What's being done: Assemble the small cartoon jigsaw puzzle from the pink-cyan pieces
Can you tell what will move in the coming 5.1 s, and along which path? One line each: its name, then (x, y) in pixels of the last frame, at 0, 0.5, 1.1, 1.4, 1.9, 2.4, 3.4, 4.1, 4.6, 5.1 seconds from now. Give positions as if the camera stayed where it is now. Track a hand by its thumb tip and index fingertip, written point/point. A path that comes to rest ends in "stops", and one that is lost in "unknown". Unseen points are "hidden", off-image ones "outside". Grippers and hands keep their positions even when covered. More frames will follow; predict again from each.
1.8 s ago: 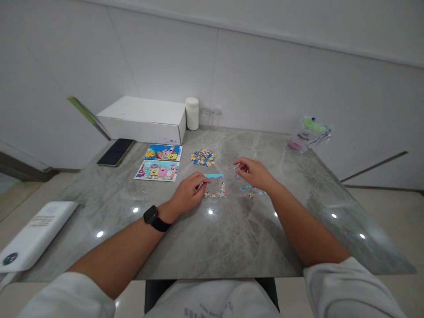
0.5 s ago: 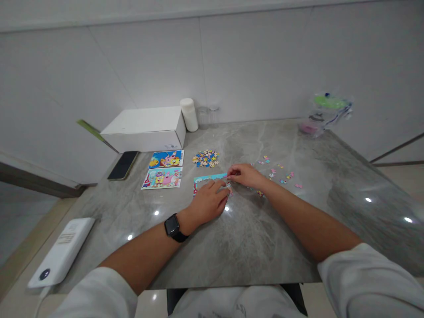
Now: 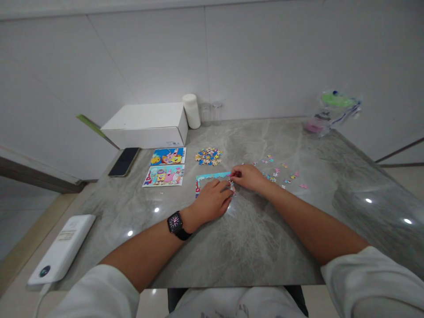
right hand: (232, 179)/(231, 180) (233, 176)/(231, 177) (234, 174)/(229, 175) (232, 176)/(229, 176) (234, 175)/(232, 175) (232, 180)/(233, 179) (233, 178)/(233, 178) (232, 178)/(231, 178) (232, 179)/(230, 180) (237, 171)/(232, 170)

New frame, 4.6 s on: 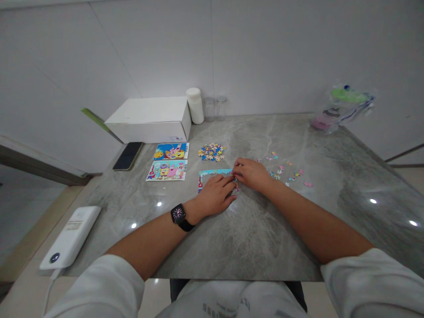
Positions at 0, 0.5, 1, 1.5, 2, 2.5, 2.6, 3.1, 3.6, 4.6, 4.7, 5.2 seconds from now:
left hand: (236, 198)/(238, 188) (235, 196)/(238, 187) (202, 189)/(202, 174) (201, 192)/(203, 175) (204, 192)/(205, 176) (205, 192)/(206, 176) (205, 191)/(206, 176) (197, 175)/(198, 172) (198, 175)/(200, 173) (202, 178)/(203, 177) stops
right hand: (235, 175)/(233, 176) (241, 167)/(235, 166) (237, 185)/(232, 174) (238, 189)/(232, 177) (237, 189)/(232, 177) (236, 188)/(231, 176) (235, 188)/(230, 176) (244, 165)/(241, 160) (294, 140)/(292, 140) (304, 164)/(299, 162) (302, 167)/(297, 165) (288, 186)/(283, 184)

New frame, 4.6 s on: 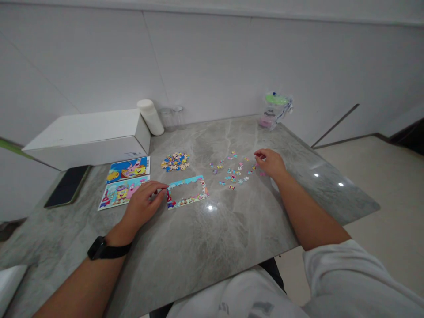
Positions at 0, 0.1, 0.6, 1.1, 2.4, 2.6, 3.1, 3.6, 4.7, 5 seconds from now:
yellow-brown patterned jigsaw piece: (231, 187) (231, 187) (231, 187) (231, 187) (233, 188) (232, 189) (231, 189) (231, 191) (227, 190) (220, 182)
left hand: (165, 191)/(168, 189) (166, 191)/(168, 190) (165, 191)/(167, 190) (165, 191)/(168, 190) (164, 191)/(168, 189) (164, 191)/(168, 189) (165, 191)/(169, 190) (165, 191)/(169, 190) (167, 193)/(171, 191) (170, 198)/(175, 195)
right hand: (257, 158)/(254, 157) (256, 161)/(253, 160) (249, 179)/(245, 179) (244, 181)/(241, 180) (235, 187)/(231, 188) (235, 189)/(231, 188) (234, 191)/(230, 189) (232, 193)/(232, 192) (225, 188)/(227, 187) (218, 181)/(222, 181)

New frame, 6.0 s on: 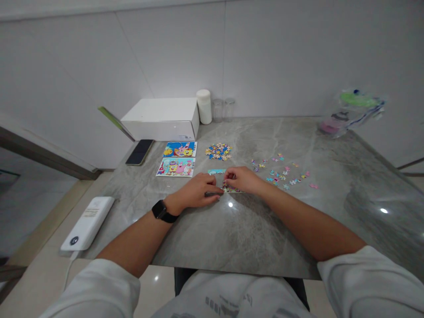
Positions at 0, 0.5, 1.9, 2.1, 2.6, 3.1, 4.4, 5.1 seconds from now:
yellow-cyan jigsaw piece: hidden hidden hidden hidden (304, 174) (302, 173) (230, 174) (221, 181)
left hand: (219, 198)/(223, 195) (219, 198)/(223, 195) (219, 198)/(224, 194) (219, 197)/(224, 195) (216, 186)/(220, 185) (214, 183)/(217, 182) (213, 181)/(218, 177) (219, 181)/(217, 185)
right hand: (226, 182)/(225, 182) (225, 184)/(225, 184) (294, 153)/(292, 154) (304, 162)/(301, 162) (318, 164)/(314, 163) (305, 176)/(300, 173) (230, 173)/(233, 173) (221, 184)/(223, 180)

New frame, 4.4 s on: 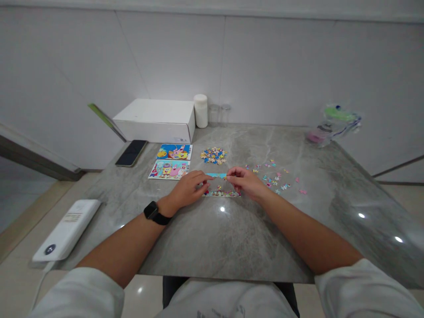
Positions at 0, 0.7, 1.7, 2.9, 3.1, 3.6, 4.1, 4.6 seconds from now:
yellow-cyan jigsaw piece: (225, 178) (216, 185) (220, 183) (216, 188) stops
left hand: (208, 184)/(213, 181) (214, 185)/(212, 189) (211, 186)/(209, 190) (213, 190)/(212, 193) stops
right hand: (225, 178)/(228, 177) (217, 188)/(218, 185) (223, 185)/(219, 183) (217, 188)/(216, 185) (219, 184)/(216, 183) (219, 184)/(218, 183) (218, 187)/(216, 187) (218, 185)/(215, 185)

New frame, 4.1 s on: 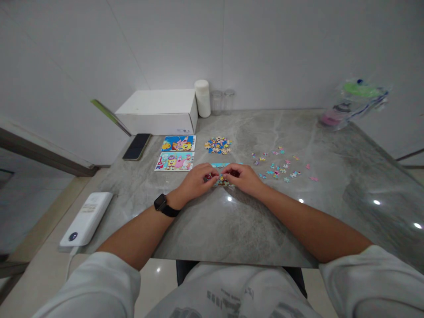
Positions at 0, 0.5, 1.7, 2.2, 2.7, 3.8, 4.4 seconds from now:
left hand: (219, 178)/(218, 179) (218, 179)/(218, 182) (218, 186)/(219, 187) (219, 188)/(220, 189) (219, 189)/(221, 189) (219, 190)/(221, 189) (214, 179)/(217, 172)
right hand: (223, 176)/(221, 176) (223, 175)/(220, 174) (224, 176)/(219, 177) (223, 177)/(219, 178) (223, 177)/(219, 179) (224, 173)/(222, 167) (246, 173)/(242, 168)

